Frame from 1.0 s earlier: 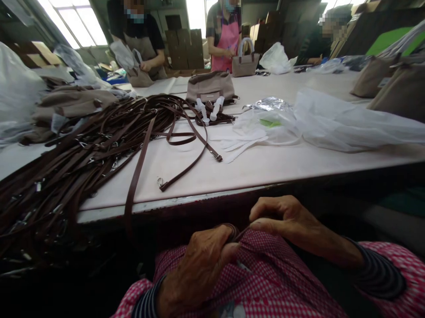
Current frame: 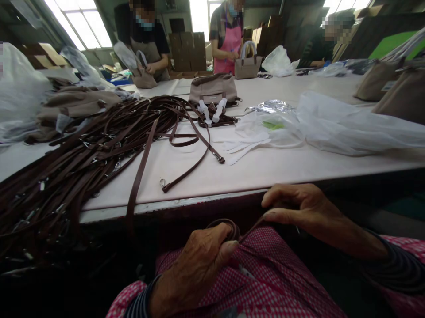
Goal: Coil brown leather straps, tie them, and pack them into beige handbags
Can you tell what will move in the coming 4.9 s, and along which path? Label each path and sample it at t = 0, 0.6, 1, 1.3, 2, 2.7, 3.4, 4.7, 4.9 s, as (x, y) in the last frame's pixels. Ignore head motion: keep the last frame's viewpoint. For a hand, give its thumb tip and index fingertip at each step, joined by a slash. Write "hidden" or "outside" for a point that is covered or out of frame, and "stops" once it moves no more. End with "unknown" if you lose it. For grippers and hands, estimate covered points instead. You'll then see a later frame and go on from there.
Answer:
brown leather strap: (229, 229) (214, 204) (209, 189) (214, 187) (235, 166) (239, 173) (234, 173) (236, 176) (237, 176)
left hand: (235, 240)/(234, 251) (200, 186)/(219, 197) (204, 185)/(220, 178) (215, 186)/(225, 184) (250, 181)/(242, 183) (240, 183)/(241, 176) (232, 182)/(239, 174) (239, 174)/(234, 181) (236, 175)/(234, 180)
right hand: (261, 212)/(263, 210) (234, 220)/(227, 230) (228, 242)/(222, 261) (224, 240)/(214, 258) (259, 171)/(250, 162) (250, 178)/(239, 176) (246, 178)/(238, 176) stops

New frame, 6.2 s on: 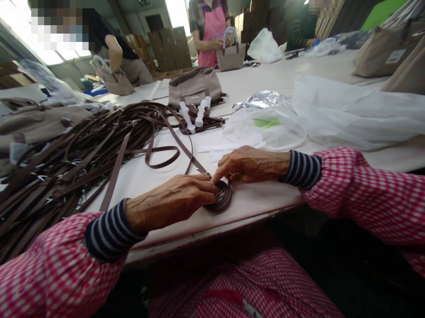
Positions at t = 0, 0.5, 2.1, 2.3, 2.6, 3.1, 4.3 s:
left hand: (212, 199)/(223, 214) (208, 198)/(211, 214) (223, 208)/(228, 196) (221, 208)/(225, 203) (220, 210)/(229, 190) (209, 204)/(221, 201) (216, 205)/(225, 191)

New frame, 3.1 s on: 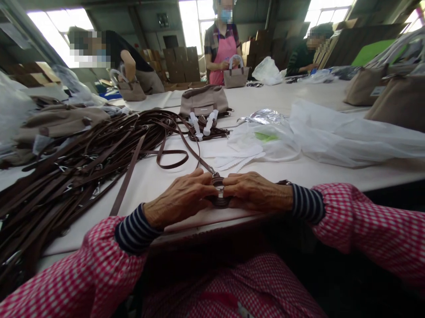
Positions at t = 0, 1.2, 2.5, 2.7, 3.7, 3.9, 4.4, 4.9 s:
brown leather strap: (220, 193) (219, 191) (220, 186) (219, 185) (184, 175) (185, 178) (183, 178) (183, 181)
left hand: (213, 203)/(224, 201) (220, 204)/(228, 192) (221, 201)/(224, 196) (222, 202)/(223, 200) (174, 171)/(178, 164) (175, 174)/(178, 169) (178, 175)/(181, 169) (182, 180)/(184, 176)
right hand: (227, 205)/(218, 203) (227, 203)/(219, 196) (228, 201)/(223, 194) (229, 189)/(225, 186) (211, 178)/(212, 179) (207, 176)/(210, 180) (206, 175)/(209, 179) (206, 181)/(203, 184)

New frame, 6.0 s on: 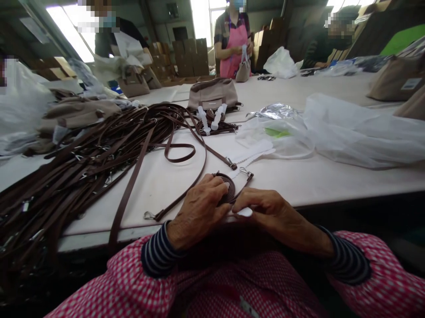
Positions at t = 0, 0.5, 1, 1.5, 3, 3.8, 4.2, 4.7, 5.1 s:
brown leather strap: (224, 187) (218, 188) (211, 192) (212, 192) (211, 194) (205, 188) (204, 190) (204, 189) (208, 184)
white tie strip: (242, 211) (229, 179) (219, 183) (219, 184) (216, 185) (216, 182) (216, 179) (215, 179) (219, 179)
left hand: (229, 203)/(225, 205) (227, 201)/(227, 196) (218, 178)/(216, 182) (217, 176)/(216, 181) (219, 176)/(216, 184) (214, 168)/(210, 177) (213, 166)/(212, 173) (212, 166)/(212, 174) (218, 186)/(215, 177)
right hand: (239, 213)/(235, 217) (221, 184)/(228, 186) (218, 182)/(228, 194) (222, 185)/(225, 191) (217, 184)/(219, 185) (220, 184)/(225, 177) (221, 180)/(219, 171) (210, 181)/(214, 182) (214, 174)/(222, 179)

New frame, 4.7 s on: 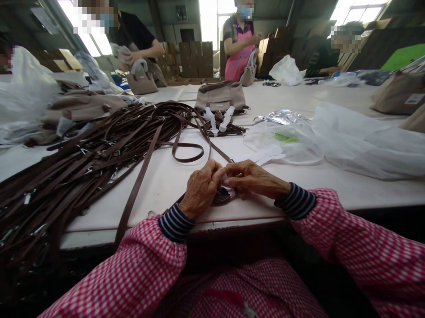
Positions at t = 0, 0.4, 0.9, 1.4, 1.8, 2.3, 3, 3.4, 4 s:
brown leather strap: (222, 191) (222, 187) (222, 187) (223, 183) (224, 177) (219, 177) (213, 140) (216, 122) (217, 126)
white tie strip: (226, 181) (232, 181) (232, 184) (231, 177) (228, 174) (224, 178) (217, 141) (214, 121) hidden
brown leather strap: (137, 185) (137, 185) (137, 185) (137, 185) (137, 185) (137, 185) (137, 185) (143, 181) (183, 170)
left hand: (224, 168)/(222, 176) (228, 189)/(226, 180) (227, 184)/(230, 186) (233, 190)/(232, 192) (232, 190)/(234, 194) (225, 192)/(236, 199) (147, 162)/(146, 158) (154, 169)/(157, 164) (163, 154)/(164, 169)
right hand: (223, 184)/(224, 184) (226, 176)/(232, 182) (226, 176)/(227, 183) (225, 169)/(229, 175) (224, 167)/(228, 177) (217, 177)/(223, 183) (223, 151)/(221, 150) (222, 126)/(219, 126) (158, 115)/(162, 122)

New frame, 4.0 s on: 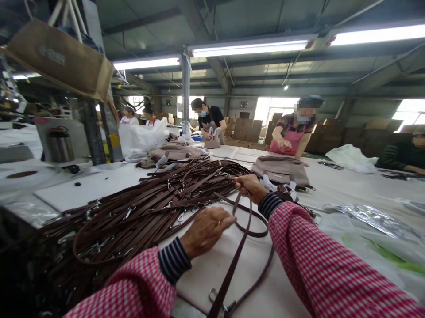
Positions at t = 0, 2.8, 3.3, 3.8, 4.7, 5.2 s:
brown leather strap: (243, 240) hidden outside hidden hidden outside

